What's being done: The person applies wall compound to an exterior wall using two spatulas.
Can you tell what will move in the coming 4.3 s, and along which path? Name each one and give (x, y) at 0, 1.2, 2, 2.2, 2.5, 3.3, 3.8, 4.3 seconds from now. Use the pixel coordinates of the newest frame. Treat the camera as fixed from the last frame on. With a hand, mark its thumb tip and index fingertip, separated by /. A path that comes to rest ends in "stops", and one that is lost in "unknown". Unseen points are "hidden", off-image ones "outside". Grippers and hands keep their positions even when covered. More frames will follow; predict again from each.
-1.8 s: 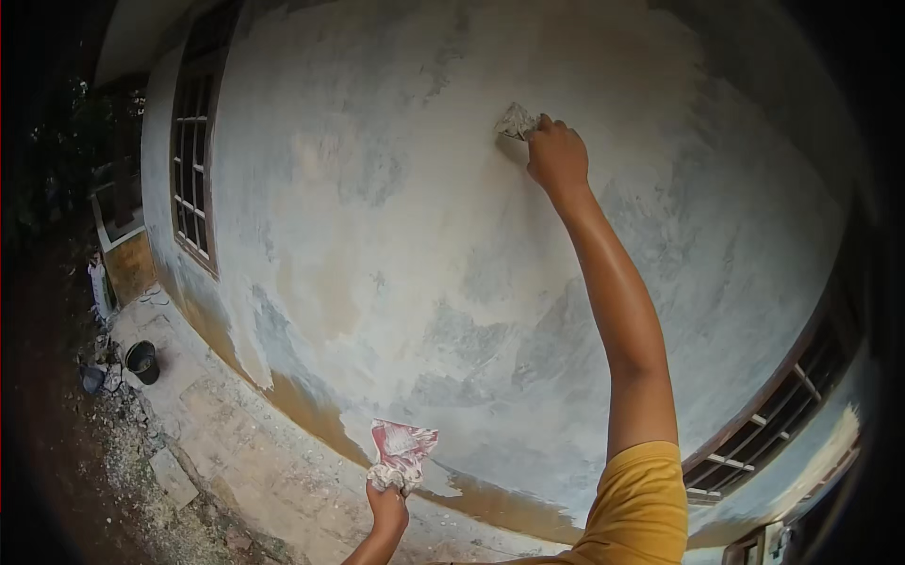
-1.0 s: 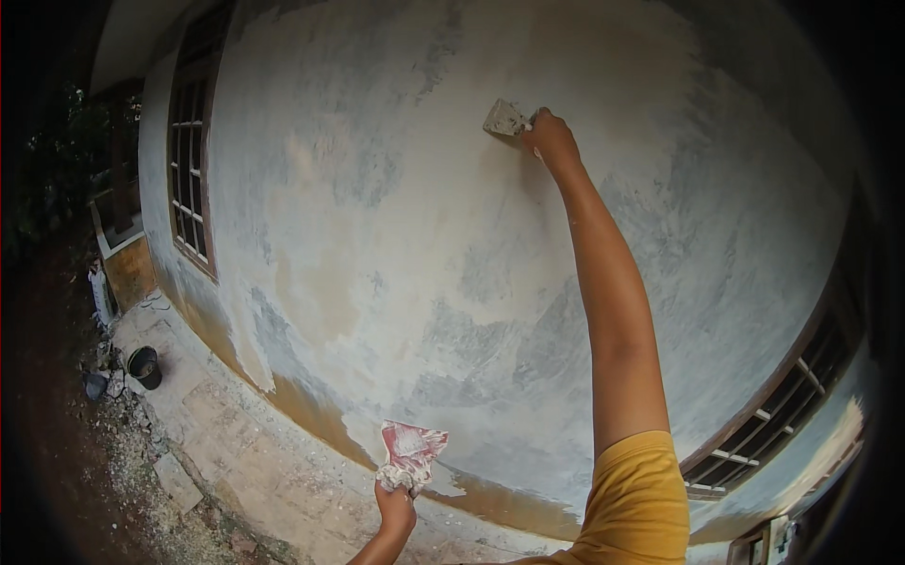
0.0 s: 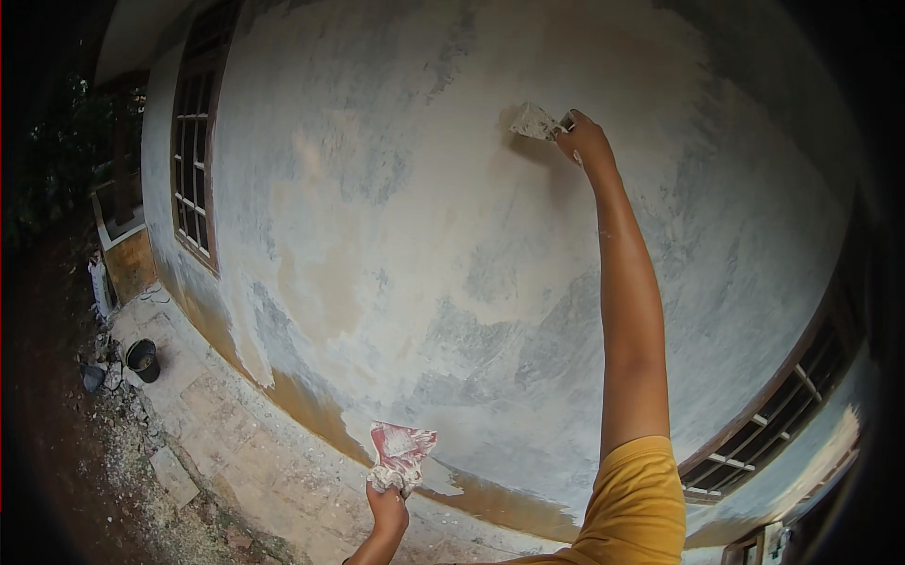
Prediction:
wide red spatula: (399, 459) (398, 452) (407, 452) (409, 450) (408, 451) (406, 454) (406, 447) (406, 440)
narrow metal putty knife: (543, 127) (521, 132) (514, 132) (517, 135) (542, 153) (538, 133) (532, 124) (542, 122)
left hand: (399, 485)/(388, 463) (397, 479)/(389, 460) (403, 476)/(396, 458) (408, 476)/(399, 456) (408, 474)/(398, 455) (404, 479)/(394, 459) (403, 473)/(391, 454) (404, 464)/(395, 444)
right hand: (564, 138)/(566, 122) (543, 147)/(546, 130) (531, 153)/(525, 151) (534, 161)/(530, 158) (561, 182)/(553, 174) (561, 164)/(557, 158) (558, 150)/(551, 147) (561, 140)/(562, 132)

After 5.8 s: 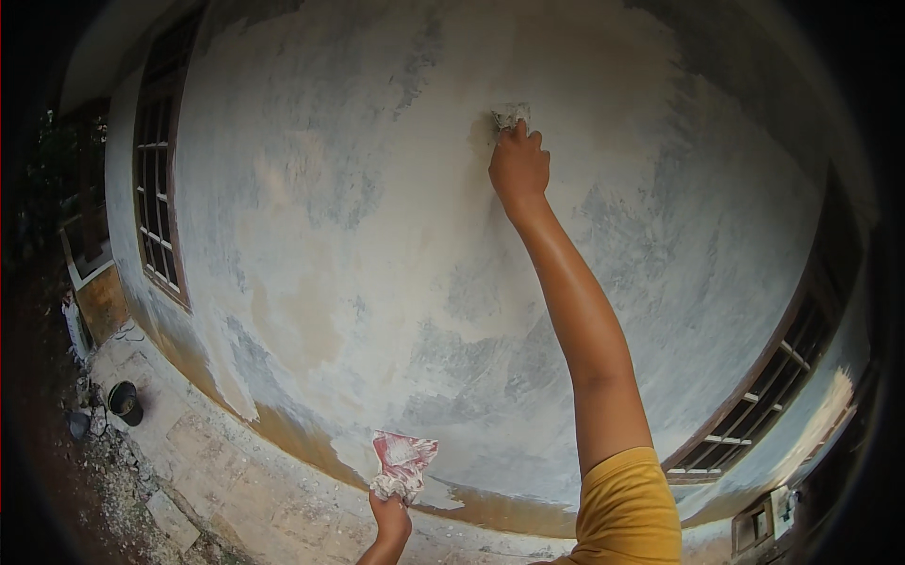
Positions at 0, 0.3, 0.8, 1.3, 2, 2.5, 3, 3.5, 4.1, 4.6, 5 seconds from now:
wide red spatula: (402, 468) (393, 476) (395, 478) (422, 472) (401, 450) (395, 452) (407, 456) (402, 457) (380, 443) (397, 441) (413, 446)
narrow metal putty knife: (512, 121) (491, 161) (494, 168) (500, 146) (503, 152) (494, 136) (502, 159) (510, 154) (452, 406) (431, 485) (441, 480)
left hand: (401, 493)/(392, 475) (394, 498)/(383, 481) (392, 500)/(383, 481) (421, 493)/(413, 478) (395, 477)/(389, 454) (389, 477)/(381, 456) (399, 481)/(393, 461) (394, 481)/(389, 462) (379, 474)/(369, 450) (392, 475)/(381, 454) (405, 482)/(399, 459)
right hand: (507, 152)/(510, 144) (476, 189)/(480, 182) (481, 198)/(483, 190) (504, 176)/(503, 177) (526, 179)/(520, 178) (527, 155)/(512, 153) (532, 181)/(519, 177) (542, 179)/(527, 174) (473, 418)/(461, 400) (448, 498)/(440, 486) (454, 496)/(446, 484)

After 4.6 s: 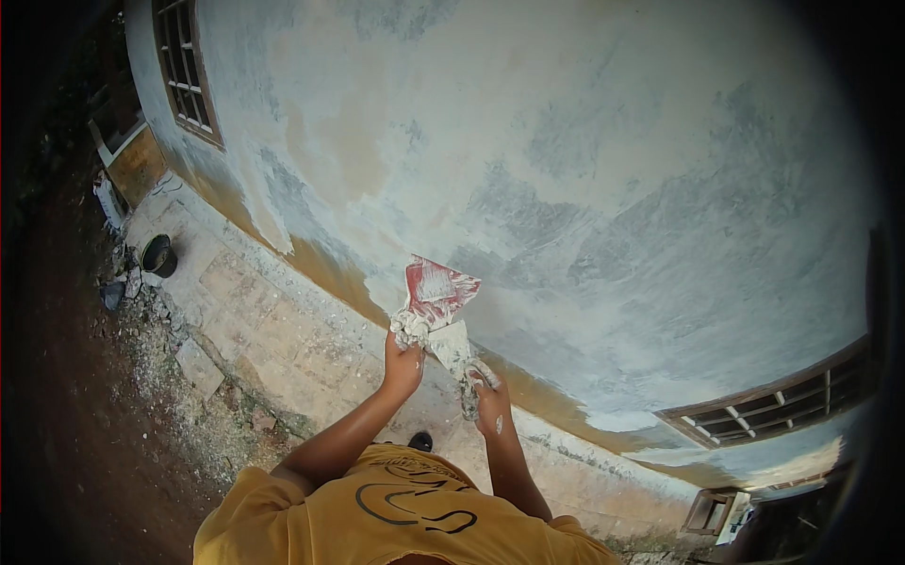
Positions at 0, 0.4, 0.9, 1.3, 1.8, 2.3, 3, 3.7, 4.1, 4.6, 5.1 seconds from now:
wide red spatula: (431, 302) (449, 312) (443, 339) (433, 337) (438, 347) (464, 362) (464, 364) (470, 355) (434, 307) (449, 318) (459, 332)
narrow metal putty knife: (458, 362) (471, 359) (497, 349) (471, 338) (512, 353) (508, 333) (520, 354) (539, 354) (549, 330) (501, 340) (528, 343)
left hand: (417, 343)/(409, 316) (430, 354)/(429, 325) (430, 367)/(431, 340) (421, 361)/(429, 339) (415, 366)/(426, 344) (438, 380)/(452, 359) (435, 381)/(448, 356) (430, 372)/(450, 346) (413, 345)/(410, 311) (425, 343)/(435, 319) (434, 361)/(445, 337)
right hand: (473, 382)/(468, 364) (481, 382)/(475, 365) (496, 359)/(502, 346) (483, 364)/(482, 364) (512, 369)/(517, 362) (500, 357)/(503, 337) (521, 358)/(521, 342) (533, 362)/(541, 351) (550, 354)/(558, 332) (512, 366)/(511, 343) (526, 358)/(534, 343)

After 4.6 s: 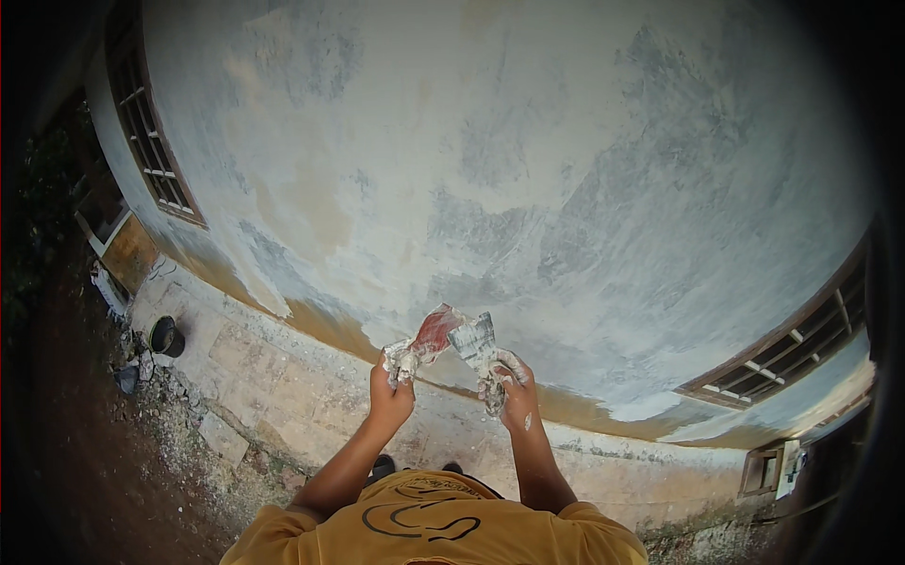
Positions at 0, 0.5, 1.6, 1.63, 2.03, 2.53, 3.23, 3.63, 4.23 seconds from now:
wide red spatula: (423, 343) (439, 355) (430, 361) (431, 362) (432, 363) (424, 366) (422, 364) (422, 366) (416, 369)
narrow metal putty knife: (482, 355) (504, 350) (477, 363) (478, 363) (483, 359) (538, 314) outside outside outside
left hand: (405, 370)/(410, 346) (421, 386)/(427, 362) (417, 397)/(417, 369) (417, 398)/(417, 370) (421, 399)/(420, 373) (415, 396)/(412, 367) (410, 397)/(407, 369) (409, 398)/(406, 370) (406, 403)/(402, 376)
right hand: (497, 377)/(493, 355) (506, 366)/(509, 349) (493, 386)/(487, 366) (494, 385)/(487, 364) (498, 378)/(492, 359) (537, 340)/(538, 321) (562, 10)/outside (572, 9)/outside (541, 15)/(539, 15)

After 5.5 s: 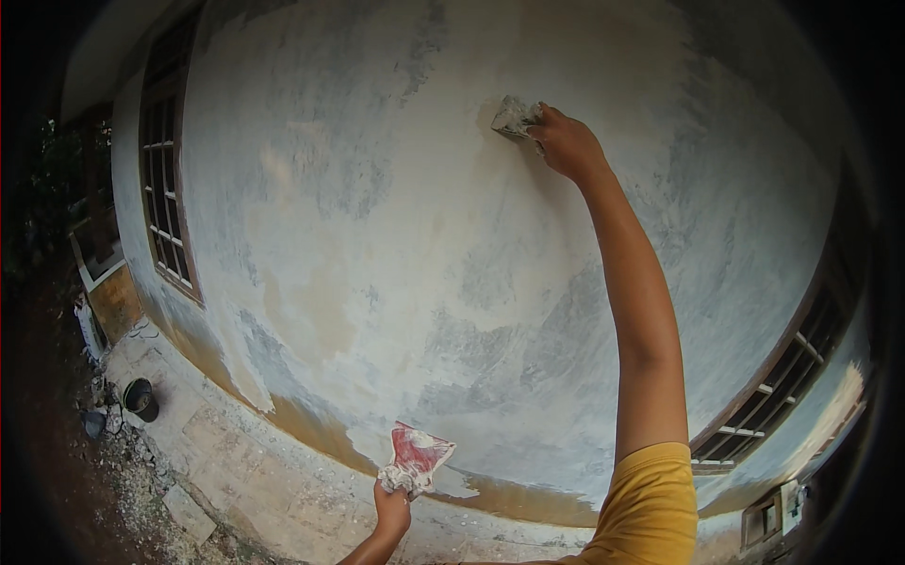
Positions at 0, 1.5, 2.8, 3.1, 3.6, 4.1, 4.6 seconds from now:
wide red spatula: (414, 460) (415, 458) (415, 458) (416, 460) (390, 414) (413, 413) (427, 433)
narrow metal putty knife: (519, 120) (484, 122) (544, 126) (531, 136) (464, 412) (448, 444) (470, 421)
left hand: (405, 487)/(401, 466) (404, 484)/(400, 462) (405, 486)/(401, 464) (404, 488)/(401, 464) (386, 451)/(373, 426) (406, 451)/(395, 428) (415, 462)/(415, 439)
right hand: (550, 138)/(535, 131) (506, 146)/(502, 144) (568, 144)/(554, 138) (564, 154)/(551, 146) (481, 423)/(472, 408) (468, 455)/(461, 443) (484, 435)/(478, 423)

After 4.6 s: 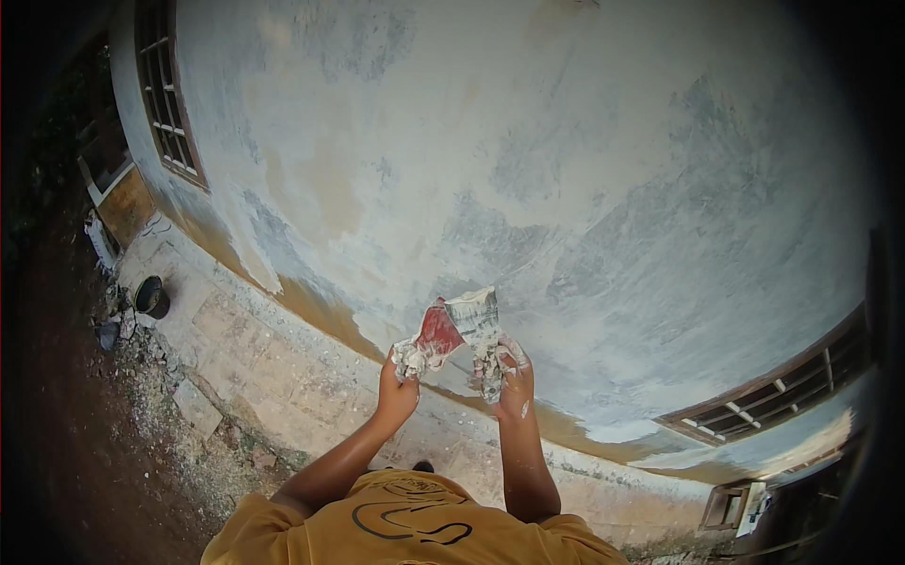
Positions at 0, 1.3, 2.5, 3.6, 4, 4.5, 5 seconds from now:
wide red spatula: (431, 339) (435, 344) (428, 341) (410, 346) (403, 350) stops
narrow metal putty knife: (482, 335) (475, 360) (605, 41) outside (621, 5) (620, 3) (609, 8)
left hand: (413, 372)/(416, 346) (421, 382)/(423, 355) (413, 376)/(413, 348) (396, 381)/(393, 352) (393, 384)/(390, 354) stops
right hand: (495, 355)/(491, 338) (491, 375)/(484, 362) (630, 87)/(623, 72) (636, 37)/(626, 29) (653, 48)/(640, 37) (653, 45)/(641, 36) (636, 50)/(627, 42)

